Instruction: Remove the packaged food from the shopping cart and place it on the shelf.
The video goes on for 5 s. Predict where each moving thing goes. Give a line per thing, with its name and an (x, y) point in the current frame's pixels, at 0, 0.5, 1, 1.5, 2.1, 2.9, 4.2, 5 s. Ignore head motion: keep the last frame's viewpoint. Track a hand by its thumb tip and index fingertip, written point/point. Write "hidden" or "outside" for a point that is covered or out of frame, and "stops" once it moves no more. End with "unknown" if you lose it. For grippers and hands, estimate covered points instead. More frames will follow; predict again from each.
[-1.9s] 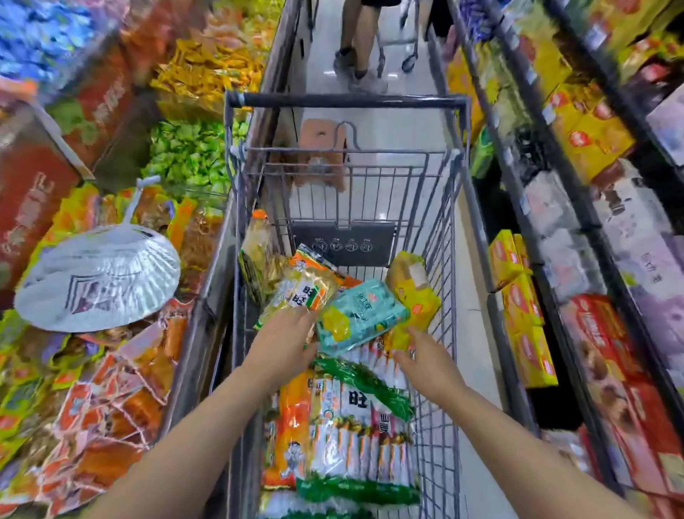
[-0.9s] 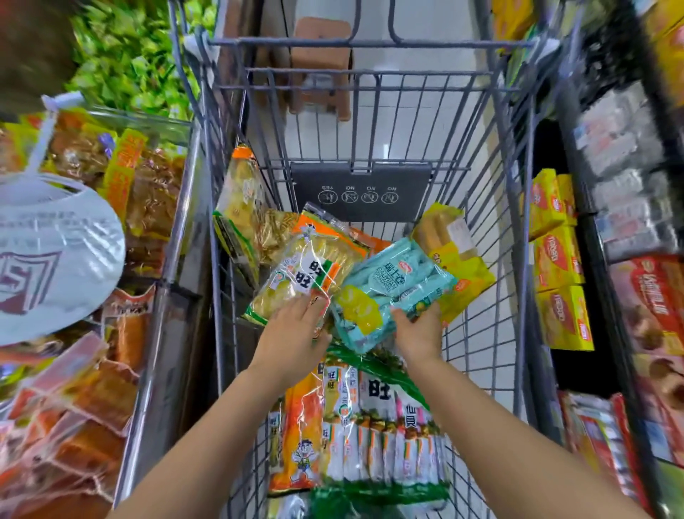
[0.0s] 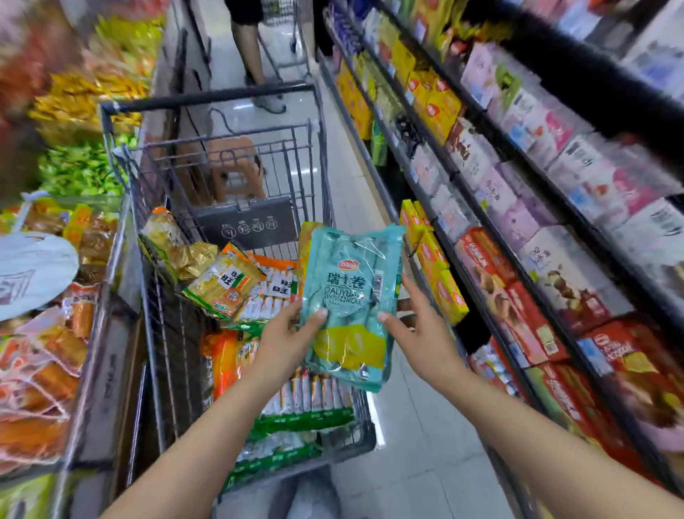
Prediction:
teal Swiss roll pack: (351, 303) outside hidden hidden hidden hidden hidden hidden
left hand: (324, 311)/(316, 305) outside unknown
right hand: (379, 312)/(391, 271) outside unknown

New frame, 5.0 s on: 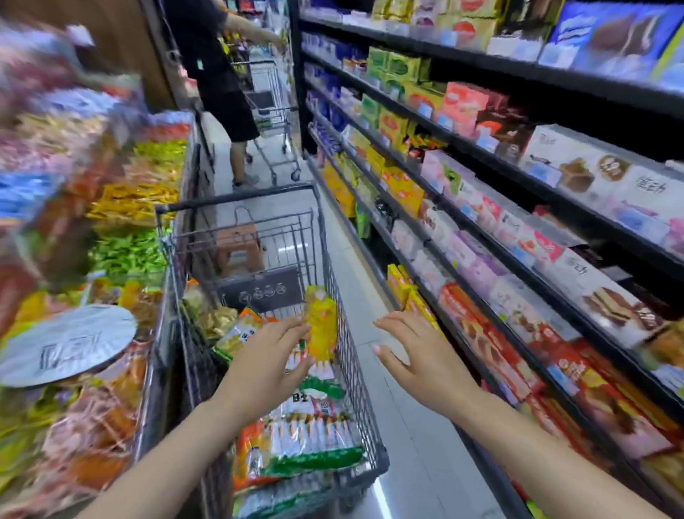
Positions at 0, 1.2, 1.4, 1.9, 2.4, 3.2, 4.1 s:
small yellow rice cracker pack: (239, 335) (237, 311) (236, 314) (240, 326) (261, 273) (397, 193) hidden
left hand: (313, 359)/(308, 334) (234, 334)/(220, 323) (231, 336)/(217, 327) (232, 347)/(220, 351) (249, 295)/(243, 297) (364, 230)/(356, 194) outside
right hand: (374, 345)/(373, 327) (288, 303)/(284, 295) (280, 304)/(278, 296) (285, 321)/(284, 316) (298, 302)/(301, 293) (409, 228)/(420, 214) unknown

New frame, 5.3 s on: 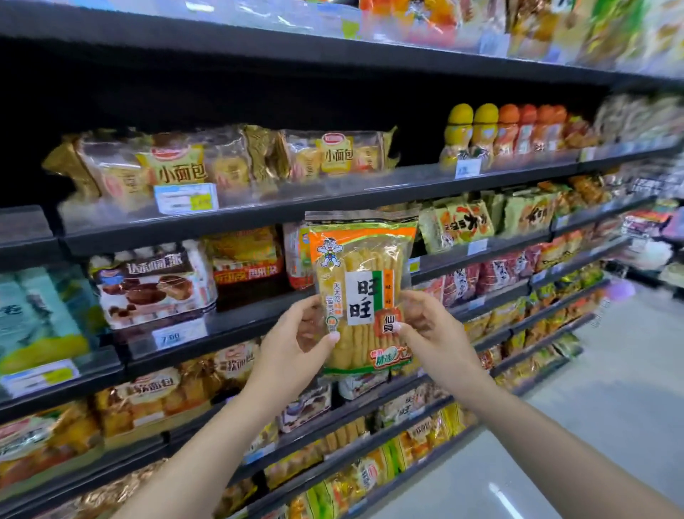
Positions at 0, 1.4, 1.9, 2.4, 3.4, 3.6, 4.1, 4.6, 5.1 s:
small yellow rice cracker pack: (361, 294) (421, 216) (402, 230) (403, 226) (399, 226) stops
left hand: (338, 333)/(324, 295) (413, 232)/(405, 223) (390, 240)/(378, 235) (390, 236)/(382, 231) (393, 245)/(383, 219) (396, 245)/(385, 219) (396, 246)/(383, 219) (395, 243)/(387, 234) (407, 245)/(398, 250)
right hand: (395, 322)/(396, 293) (430, 230)/(436, 218) (416, 233)/(411, 230) (423, 238)/(418, 218) (409, 238)/(403, 220) (412, 236)/(405, 219) (411, 236)/(408, 212) (408, 240)/(398, 229) (407, 243)/(397, 244)

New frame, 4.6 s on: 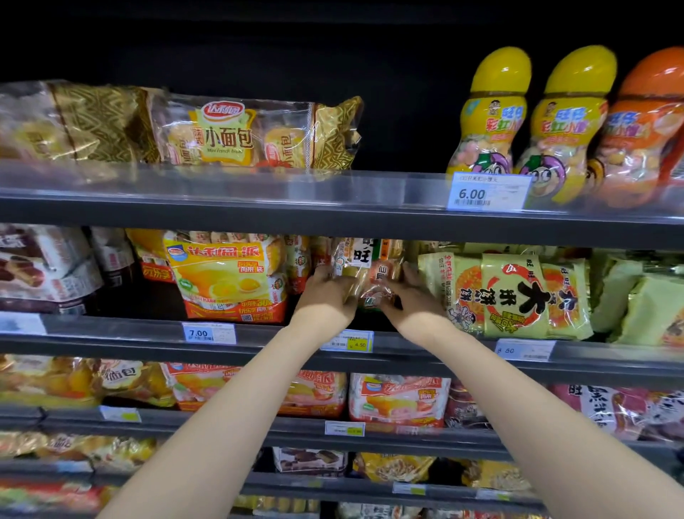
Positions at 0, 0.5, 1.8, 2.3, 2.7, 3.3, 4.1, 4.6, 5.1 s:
left hand: (352, 294)/(353, 275) (370, 303)/(367, 306) unknown
right hand: (377, 296)/(378, 273) (367, 300)/(371, 295) unknown

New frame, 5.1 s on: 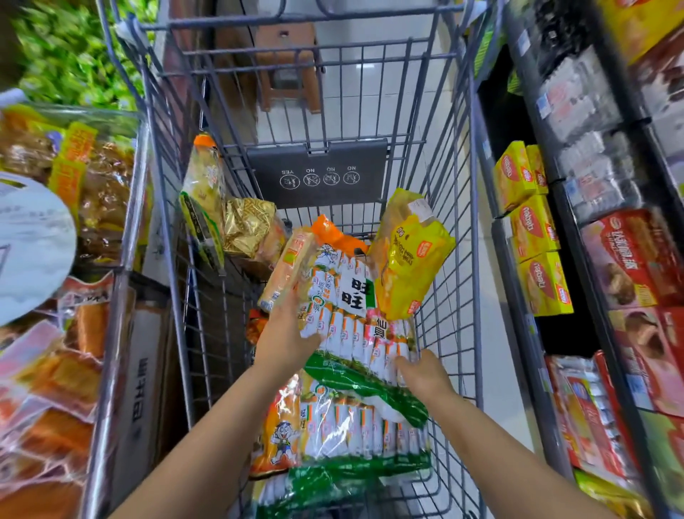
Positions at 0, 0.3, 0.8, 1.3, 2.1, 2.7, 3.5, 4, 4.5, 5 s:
large white rice cracker bag with orange and green ends: (351, 319) (347, 325) (314, 355) (259, 421) hidden hidden hidden hidden hidden hidden
left hand: (325, 333)/(296, 286) (326, 337)/(300, 305) (278, 376)/(259, 350) (161, 479)/(145, 426) unknown
right hand: (396, 352)/(420, 350) (385, 360)/(412, 365) (356, 397)/(390, 389) (327, 497)/(380, 437) unknown

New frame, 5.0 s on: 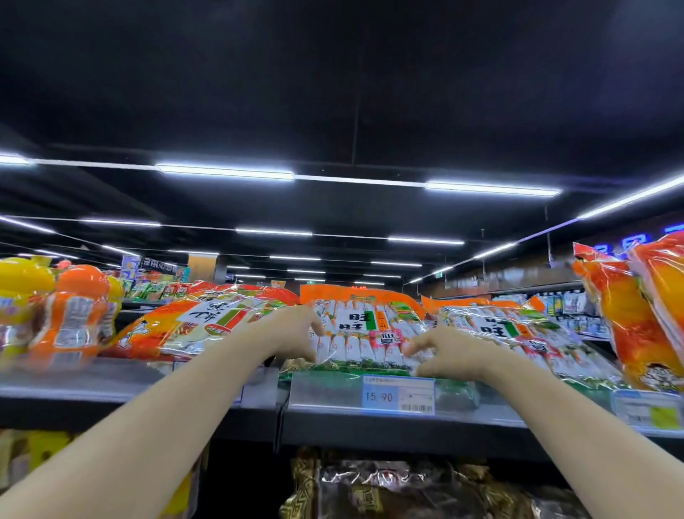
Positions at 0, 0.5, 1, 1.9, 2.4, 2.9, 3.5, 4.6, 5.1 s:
left hand: (322, 355)/(323, 330) (344, 348)/(345, 332) (300, 425)/(305, 382) unknown
right hand: (412, 371)/(398, 352) (408, 341)/(398, 319) (360, 419)/(346, 373) unknown

